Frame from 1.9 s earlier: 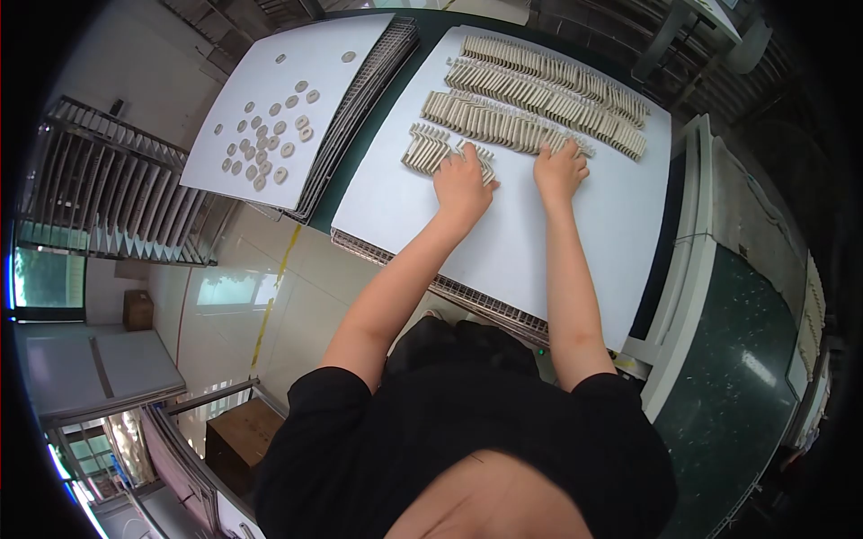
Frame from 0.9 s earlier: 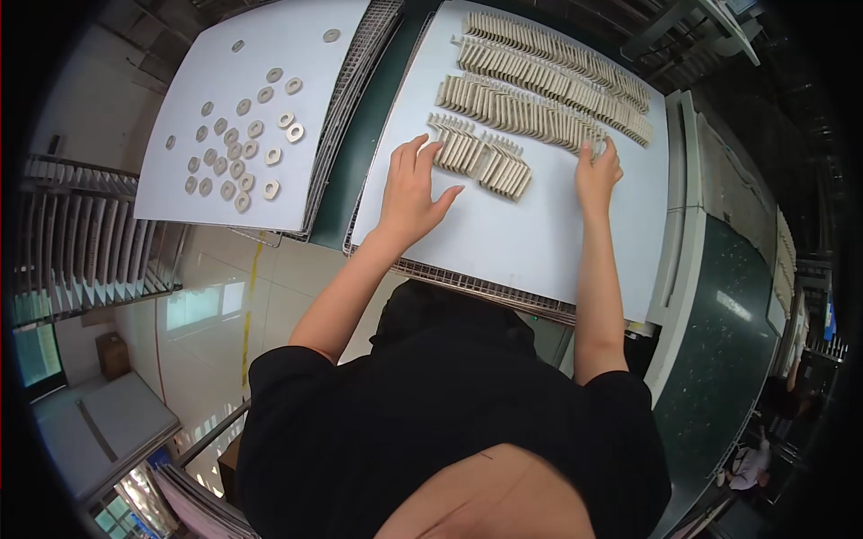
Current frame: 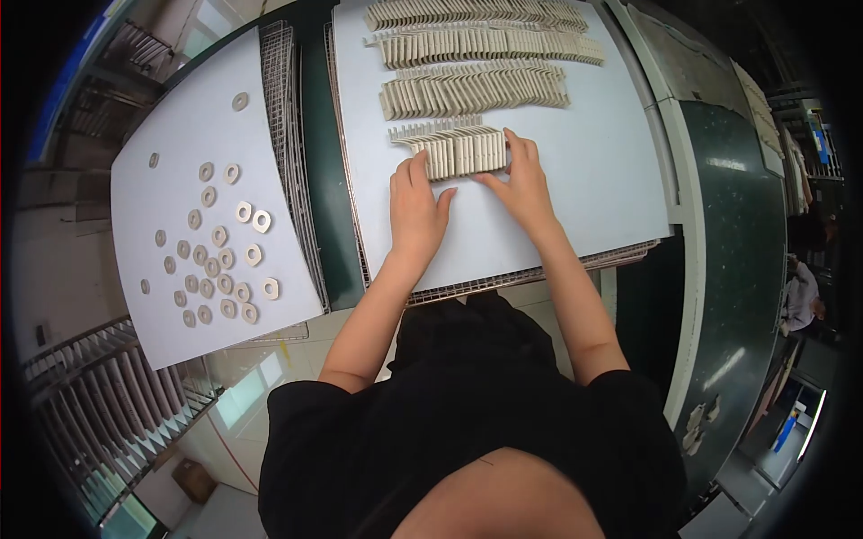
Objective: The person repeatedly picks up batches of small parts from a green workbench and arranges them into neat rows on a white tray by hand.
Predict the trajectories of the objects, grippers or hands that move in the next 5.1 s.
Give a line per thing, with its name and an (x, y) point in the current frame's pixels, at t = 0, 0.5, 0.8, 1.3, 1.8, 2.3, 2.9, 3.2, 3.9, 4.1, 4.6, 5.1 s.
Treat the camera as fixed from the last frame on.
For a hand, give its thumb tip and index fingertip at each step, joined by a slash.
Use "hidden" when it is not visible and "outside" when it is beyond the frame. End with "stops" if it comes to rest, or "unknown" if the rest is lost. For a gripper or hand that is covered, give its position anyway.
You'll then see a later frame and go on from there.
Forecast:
batch of beige ribbed parts: (481, 151) (485, 170) stops
batch of beige ribbed parts: hidden (698, 417) (698, 417) (698, 417) (703, 413) (701, 412) (700, 412) (703, 413) (746, 381) (745, 367) (662, 286) (620, 124)
batch of beige ribbed parts: hidden (716, 410) (716, 410) (716, 410) (716, 410) (716, 410) (712, 413) (719, 404) (762, 364) (741, 375) (644, 401) (629, 308)
left hand: (447, 192)/(423, 152) (464, 204)/(430, 174) (650, 269)/(640, 236) (702, 378)/(717, 367) (709, 361)/(717, 353) (720, 405)/(724, 413) (714, 405)/(713, 416) (722, 395)/(722, 404) (754, 366)/(772, 358) (739, 393)/(738, 355) (653, 403)/(617, 400) (633, 310)/(609, 305)
right hand: (481, 175)/(509, 132) (585, 250)/(606, 218) (665, 332)/(672, 324) (697, 419)/(696, 433) (703, 403)/(704, 420) (699, 407)/(704, 421) (697, 412)/(704, 421) (702, 412)/(707, 420) (750, 392)/(754, 372) (752, 379)/(750, 355) (686, 297)/(659, 277) (609, 139)/(634, 119)

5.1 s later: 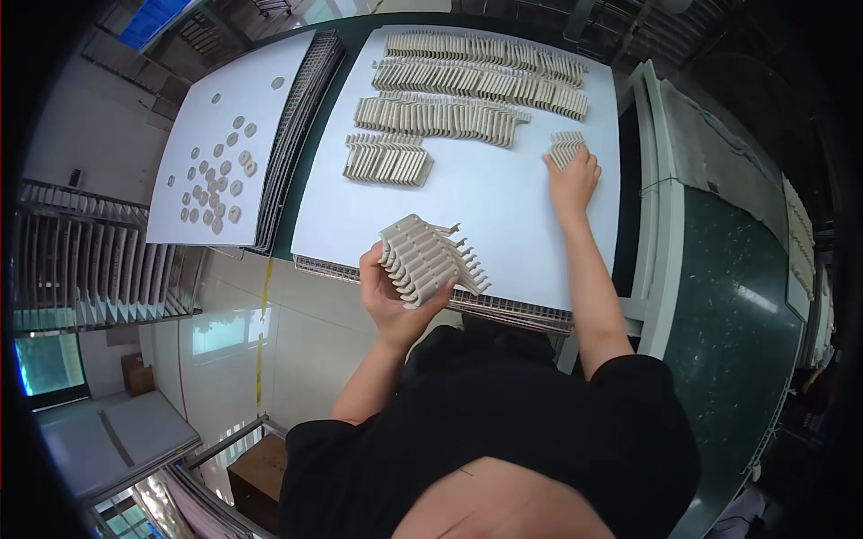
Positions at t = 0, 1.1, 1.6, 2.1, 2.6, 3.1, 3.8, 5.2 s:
batch of beige ribbed parts: (566, 150) (535, 136) (535, 136) (535, 136) (535, 136) (535, 136) (543, 140) hidden
batch of beige ribbed parts: (425, 259) (467, 186) (457, 173) (443, 169) (435, 167) (442, 170) hidden hidden
left hand: (450, 281)/(393, 238) (458, 182)/(473, 184) (430, 184)/(461, 165) (408, 185)/(416, 144) (407, 187)/(416, 152) (429, 187)/(434, 146) (524, 150)/(543, 117) (626, 230)/(646, 221)
right hand: (546, 159)/(582, 145) (493, 196)/(496, 193) (471, 188)/(487, 179) (426, 197)/(469, 158) (427, 188)/(461, 155) (439, 210)/(476, 177) (532, 444)/(546, 441) (580, 387)/(588, 382)

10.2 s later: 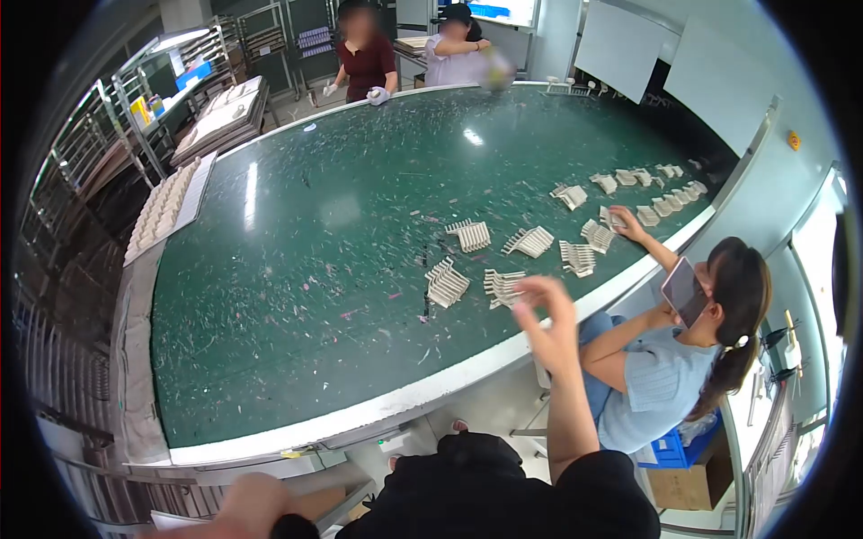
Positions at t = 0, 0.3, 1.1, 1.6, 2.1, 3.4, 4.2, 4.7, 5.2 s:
batch of beige ribbed parts: (446, 283) (446, 283) (453, 267) (450, 275) (359, 409) outside outside stops
batch of beige ribbed parts: (504, 288) (504, 288) (503, 288) (504, 288) (433, 334) outside outside outside outside
left hand: outside/(150, 521) (432, 313)/(414, 307) (467, 271)/(430, 264) (460, 289)/(434, 275) (341, 414)/(351, 383) outside outside stops
right hand: (499, 313)/(508, 286) (509, 314)/(515, 265) (506, 308)/(512, 275) (506, 306)/(513, 275) (435, 337)/(430, 329) outside outside outside outside/(206, 534)

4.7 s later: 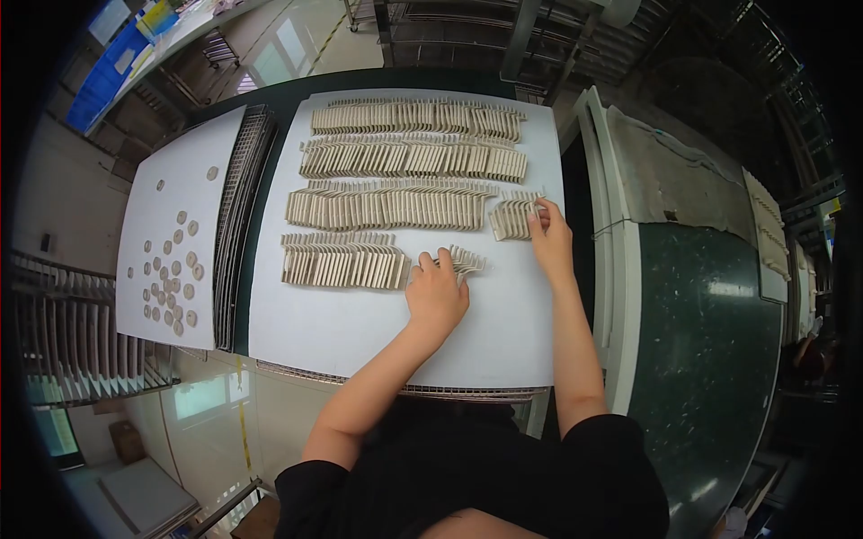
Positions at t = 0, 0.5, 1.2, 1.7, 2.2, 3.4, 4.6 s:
batch of beige ribbed parts: (460, 264) (456, 260) (455, 262) (454, 256) (454, 259) (437, 278) (434, 268)
left hand: (460, 285)/(440, 259) (460, 280)/(438, 260) (458, 281)/(436, 258) (458, 273)/(431, 254) (466, 271)/(431, 249) (426, 297)/(436, 248) (393, 322)/(388, 290)
right hand: (532, 215)/(538, 202) (543, 218)/(545, 212) (551, 220)/(555, 214) (538, 214)/(541, 206) (503, 252)/(512, 237) (447, 256)/(447, 250) (422, 279)/(460, 261)

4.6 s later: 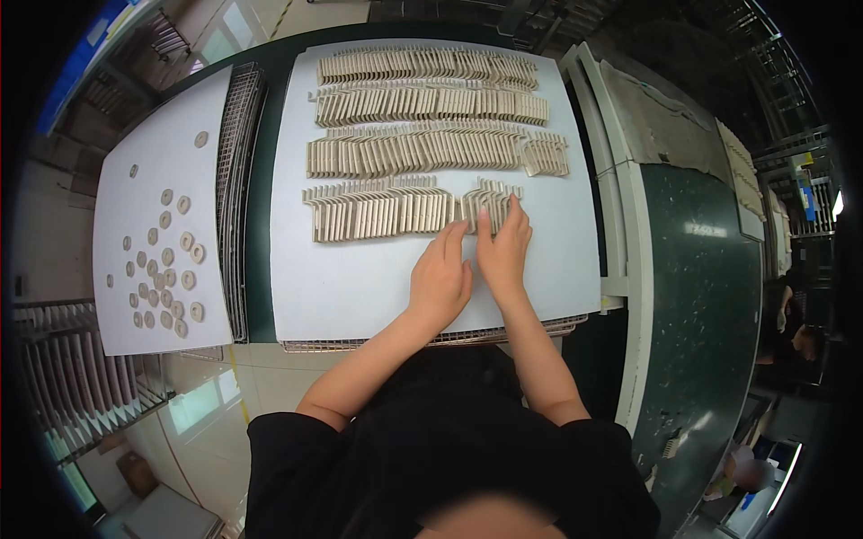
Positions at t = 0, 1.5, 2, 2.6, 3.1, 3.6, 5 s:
batch of beige ribbed parts: (489, 205) (507, 213) (503, 219) (495, 209) (485, 212) (479, 207) hidden
left hand: (465, 263)/(463, 227) (455, 236)/(457, 209) (484, 249)/(499, 193) (503, 246)/(522, 213) (488, 270)/(477, 243) (473, 278)/(474, 261) (674, 451)/(685, 427)
right hand: (480, 217)/(513, 196) (495, 222)/(523, 206) (513, 221)/(497, 200) (528, 249)/(503, 247) (508, 227)/(512, 213) (491, 220)/(503, 206) (650, 470)/(658, 483)

